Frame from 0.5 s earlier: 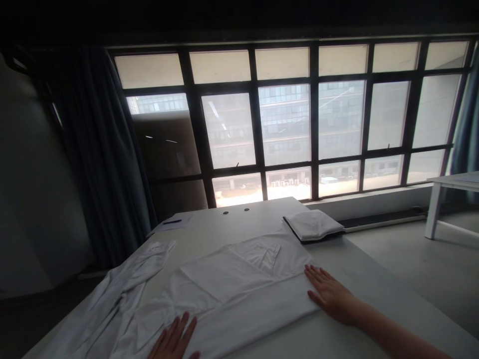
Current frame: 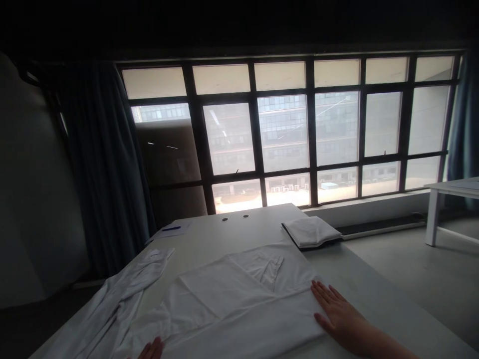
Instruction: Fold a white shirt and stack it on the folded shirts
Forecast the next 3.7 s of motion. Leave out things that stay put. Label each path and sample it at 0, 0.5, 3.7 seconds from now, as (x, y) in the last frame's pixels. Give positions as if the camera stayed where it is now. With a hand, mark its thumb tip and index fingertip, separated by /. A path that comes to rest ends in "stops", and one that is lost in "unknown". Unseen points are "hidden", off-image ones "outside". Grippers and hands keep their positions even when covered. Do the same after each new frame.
white shirt: (231, 307) (233, 309) (248, 320)
right hand: (317, 316)/(310, 288) (319, 322)/(313, 293) (327, 290)/(332, 296)

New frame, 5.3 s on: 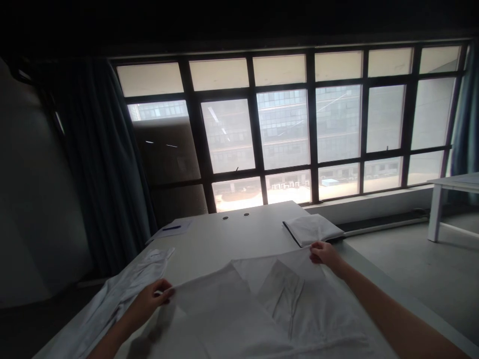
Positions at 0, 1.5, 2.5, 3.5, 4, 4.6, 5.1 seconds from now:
white shirt: (251, 309) (262, 331) (268, 333) (253, 332) (252, 334) (255, 332) (256, 332)
left hand: (176, 289)/(172, 295) (228, 345)/(229, 347) outside/(229, 355) (227, 348)/(231, 314) (228, 349)/(231, 315) (198, 339)/(200, 312) (163, 316)/(160, 326)
right hand: (307, 247)/(308, 248) (348, 314)/(345, 317) (358, 328)/(358, 333) (240, 347)/(236, 307) (261, 328)/(262, 295) (312, 300)/(315, 280) (314, 301)/(316, 280)

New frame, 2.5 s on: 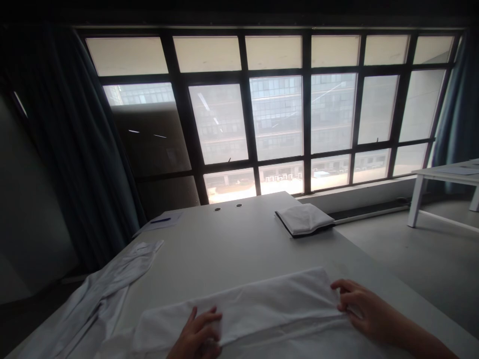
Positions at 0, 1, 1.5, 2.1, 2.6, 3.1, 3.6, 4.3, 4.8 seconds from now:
white shirt: (258, 321) (243, 321) (241, 323) (245, 320) stops
left hand: (217, 350)/(218, 345) (216, 338)/(221, 305) (217, 339)/(220, 305) (186, 331)/(188, 304) (148, 311)/(145, 320) (149, 313)/(151, 313) (196, 321)/(200, 300) (175, 315)/(162, 299) (241, 355)/(246, 326)
right hand: (346, 312)/(346, 315) (229, 337)/(226, 298) (251, 317)/(253, 284) (302, 287)/(305, 267) (304, 287)/(307, 267) unknown

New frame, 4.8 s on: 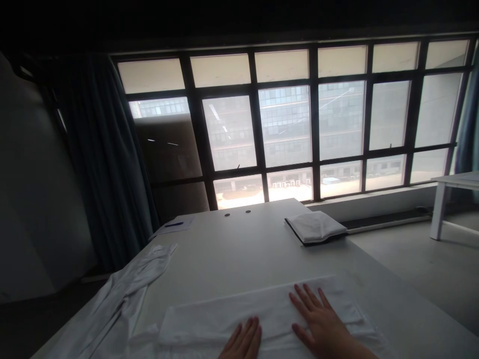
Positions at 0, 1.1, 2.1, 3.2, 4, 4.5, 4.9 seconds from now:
white shirt: (260, 324) (260, 326) (260, 328) (268, 337) stops
left hand: outside/(261, 330) (220, 317)/(212, 296) (246, 355)/(258, 323) unknown
right hand: (294, 327)/(289, 295) (309, 293)/(311, 272) (317, 292)/(313, 269) (273, 355)/(266, 338) (289, 329)/(282, 302) (293, 321)/(288, 295) unknown

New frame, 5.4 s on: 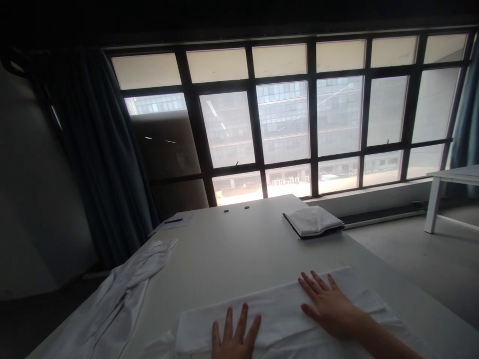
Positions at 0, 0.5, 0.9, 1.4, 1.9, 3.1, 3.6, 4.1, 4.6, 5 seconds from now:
white shirt: (266, 324) (267, 321) (259, 313) (259, 309) (262, 309) (265, 309) (264, 309) (257, 312) stops
left hand: (261, 358)/(258, 317) (263, 350)/(257, 313) (250, 336)/(242, 298) (273, 352)/(273, 324) outside/(261, 309) (257, 354)/(257, 309) (201, 358)/(207, 321) (207, 329)/(211, 316) (254, 302)/(247, 281) (226, 303)/(216, 282)
right hand: (303, 304)/(297, 280) (334, 279)/(327, 264) (277, 352)/(264, 322) (276, 348)/(267, 311) (288, 324)/(281, 290) (304, 328)/(292, 295) (304, 329)/(292, 295) (293, 325)/(293, 316) (249, 297)/(249, 278) (270, 288)/(275, 265)

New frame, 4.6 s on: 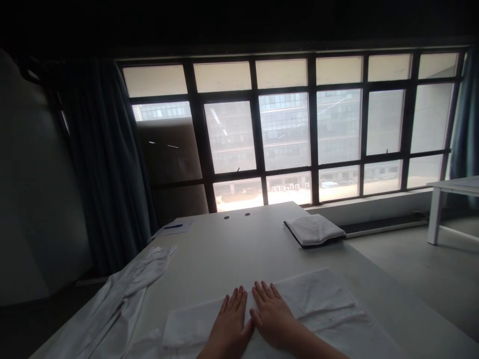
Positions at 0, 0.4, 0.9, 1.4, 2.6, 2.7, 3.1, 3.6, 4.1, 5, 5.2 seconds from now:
left hand: (256, 314)/(248, 291) (226, 314)/(216, 292) (209, 309)/(194, 292) (209, 310)/(196, 293) outside/(270, 316) outside/(270, 317) (269, 355)/(264, 311) (260, 339)/(255, 303) (257, 336)/(252, 301) (201, 300)/(191, 283) (241, 323)/(240, 295)
right hand: (251, 309)/(251, 289) (272, 299)/(277, 275) (320, 274)/(323, 261) (325, 257)/(331, 244) (274, 309)/(263, 282) (272, 317)/(261, 287) (272, 315)/(261, 290) (273, 312)/(270, 283) unknown

